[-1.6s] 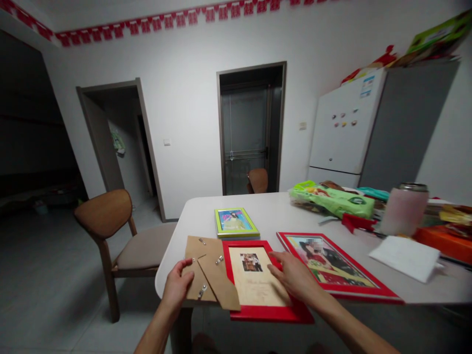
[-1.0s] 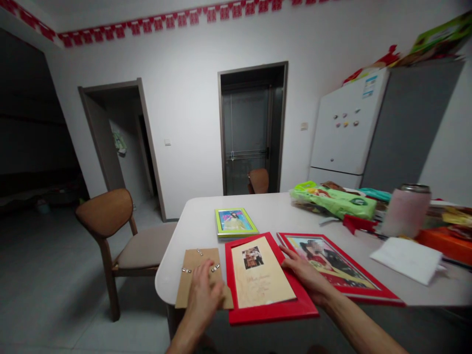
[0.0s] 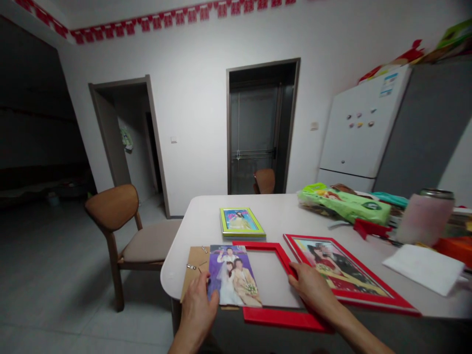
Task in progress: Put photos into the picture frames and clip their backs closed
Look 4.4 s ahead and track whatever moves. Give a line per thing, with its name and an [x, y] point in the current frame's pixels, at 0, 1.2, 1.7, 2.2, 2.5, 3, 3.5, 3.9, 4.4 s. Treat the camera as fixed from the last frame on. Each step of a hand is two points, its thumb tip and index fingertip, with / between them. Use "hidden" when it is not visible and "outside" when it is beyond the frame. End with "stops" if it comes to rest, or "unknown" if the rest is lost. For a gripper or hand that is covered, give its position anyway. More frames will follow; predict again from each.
brown backing board of the red frame: [202, 274] [202, 274] [202, 274] [202, 274] [205, 271] [268, 276] [263, 275] stops
purple wedding photo with cream back: [234, 275] [262, 262] [270, 274] [270, 275] [269, 276] hidden hidden hidden hidden
left hand: [212, 290]/[212, 275] [243, 266]/[236, 251] [258, 309]/[253, 279] [230, 314]/[227, 278] [190, 300]/[194, 274] [263, 314]/[259, 286] [261, 306]/[261, 296] [269, 325]/[254, 285] [268, 326]/[254, 288]

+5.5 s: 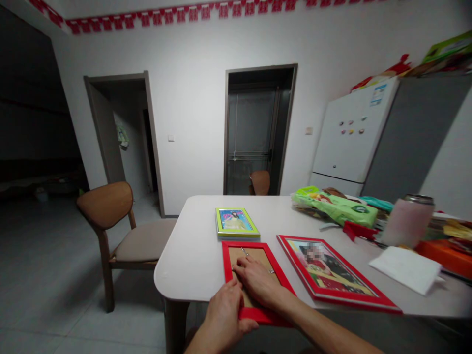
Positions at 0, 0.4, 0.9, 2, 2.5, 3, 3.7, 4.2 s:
red picture frame: [258, 280] [258, 281] [255, 282] [312, 249] [331, 262] [331, 266] stops
purple wedding photo with cream back: hidden hidden hidden [311, 247] [328, 259] [329, 263] stops
lime green picture frame: [236, 221] [236, 221] [236, 221] [236, 221] [236, 221] [237, 220] [257, 258] [257, 283]
brown backing board of the green frame: hidden hidden hidden hidden hidden hidden [255, 253] [254, 280]
left hand: [258, 327]/[248, 286] [257, 329]/[248, 292] [254, 335]/[241, 289] [298, 259]/[274, 237] [316, 285]/[298, 262] [240, 252]/[234, 249] [269, 287]/[267, 257] [278, 332]/[285, 305]
right hand: [238, 275]/[236, 277] [236, 268]/[236, 276] [241, 249]/[241, 246] unknown

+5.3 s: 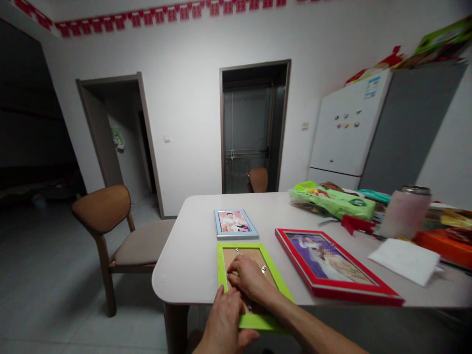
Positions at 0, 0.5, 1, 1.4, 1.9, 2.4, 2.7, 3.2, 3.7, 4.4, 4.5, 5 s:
lime green picture frame: [254, 283] [254, 281] [254, 277] [253, 276] [257, 277] [255, 276] [258, 273] [257, 269] [261, 278] stops
brown backing board of the green frame: [251, 277] [250, 278] [247, 272] [245, 265] [203, 272] [197, 275] [197, 275] [191, 277] stops
blue photo of a woman in a yellow dress with cream back: hidden hidden hidden hidden [250, 273] [251, 272] [254, 269] [236, 248] [220, 275] [221, 275] [221, 274] [229, 262]
left hand: [254, 341]/[250, 304] [254, 339]/[246, 292] [253, 330]/[247, 290] [247, 309]/[239, 273] [188, 273]/[187, 262] [178, 279]/[176, 263] [192, 279]/[192, 262] [235, 270]/[239, 247] [197, 292]/[197, 273] [214, 300]/[214, 276] [224, 310]/[225, 279] [226, 261]/[227, 250]
right hand: [230, 275]/[228, 278] [239, 251]/[240, 254] unknown

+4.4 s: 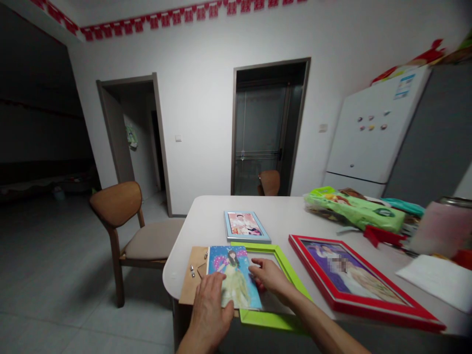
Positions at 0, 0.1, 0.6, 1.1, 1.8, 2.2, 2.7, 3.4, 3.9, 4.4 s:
lime green picture frame: [276, 285] [276, 285] [276, 285] [276, 285] [276, 285] [276, 285] [276, 285] [276, 285] [258, 278] [259, 278]
brown backing board of the green frame: [201, 276] [201, 276] [201, 276] [201, 276] [201, 276] [201, 276] [207, 274] [268, 279] [256, 275] [256, 274]
blue photo of a woman in a yellow dress with cream back: [233, 277] [233, 277] [244, 265] [281, 282] [273, 279] [268, 279] [270, 280] hidden hidden hidden
left hand: [225, 302]/[226, 278] [237, 313]/[237, 282] [241, 264]/[241, 253] [261, 322]/[252, 285] [260, 328]/[257, 294] [260, 328]/[263, 306] [190, 305]/[193, 279] [266, 314]/[264, 295] [268, 331]/[259, 298] [261, 327]/[252, 288]
right hand: [250, 270]/[247, 261] [247, 270]/[239, 264] [255, 259]/[250, 259] [285, 266]/[272, 258] [281, 262]/[272, 258] [275, 264]/[280, 266] [211, 296]/[212, 279] [295, 299]/[280, 283] [277, 296]/[265, 281] [274, 270]/[271, 272]

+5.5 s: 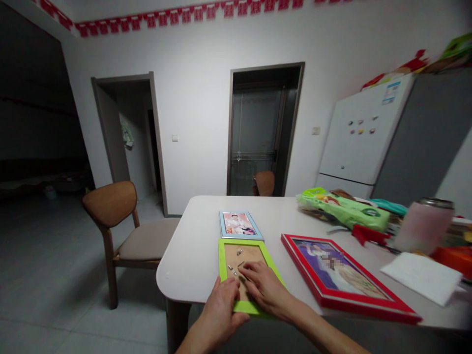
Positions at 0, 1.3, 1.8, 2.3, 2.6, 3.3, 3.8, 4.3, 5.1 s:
lime green picture frame: [251, 275] [253, 284] [252, 269] [328, 252] [344, 263] [340, 268] stops
blue photo of a woman in a yellow dress with cream back: hidden hidden hidden [327, 250] [341, 259] [337, 265] stops
light blue picture frame: [240, 225] [240, 225] [240, 225] [240, 225] [240, 225] [241, 224] [245, 265] [244, 248] [243, 272]
pink portrait photo with cream back: [239, 223] [239, 223] [239, 223] [239, 223] [239, 223] [241, 222] [244, 262] [241, 244] hidden
left hand: [247, 319]/[244, 287] [244, 339]/[239, 293] [261, 310]/[261, 288] [314, 263]/[292, 243] [335, 285]/[321, 262] [245, 267]/[239, 253] [264, 308]/[263, 274] [255, 271]/[252, 252] [226, 306]/[225, 282]
right hand: [246, 281]/[238, 276] [238, 246]/[241, 249] [281, 261]/[278, 270] [357, 254]/[345, 242] [370, 263]/[358, 254] [244, 246]/[238, 233] [273, 284]/[261, 268] unknown

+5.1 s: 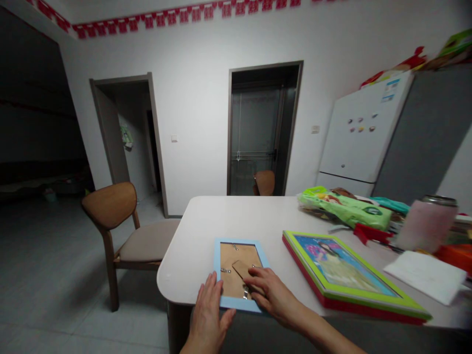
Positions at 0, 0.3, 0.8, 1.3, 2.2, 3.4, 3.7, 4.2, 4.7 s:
light blue picture frame: [244, 273] [247, 274] [249, 276] [248, 275] [246, 276] [256, 281] [256, 281] [263, 272] [263, 275]
brown backing board of the blue frame: [243, 271] [245, 271] [246, 273] [245, 271] [244, 272] [233, 235] [200, 258] [198, 275] [190, 276]
pink portrait photo with cream back: hidden hidden hidden hidden hidden [251, 282] [251, 282] [258, 269] [235, 253]
left hand: [228, 309]/[227, 284] [238, 312]/[242, 295] [238, 314]/[239, 289] [238, 315]/[240, 292] [239, 316]/[239, 291] [222, 250]/[220, 246] [189, 260]/[186, 256] [195, 271]/[196, 258] [223, 260]/[225, 244]
right hand: [254, 293]/[242, 285] [245, 292]/[240, 293] [264, 266]/[259, 269] [226, 268]/[226, 272] [240, 255]/[238, 248] [247, 254]/[237, 242] [267, 262]/[265, 250] [278, 261]/[276, 245] [275, 262]/[274, 244]

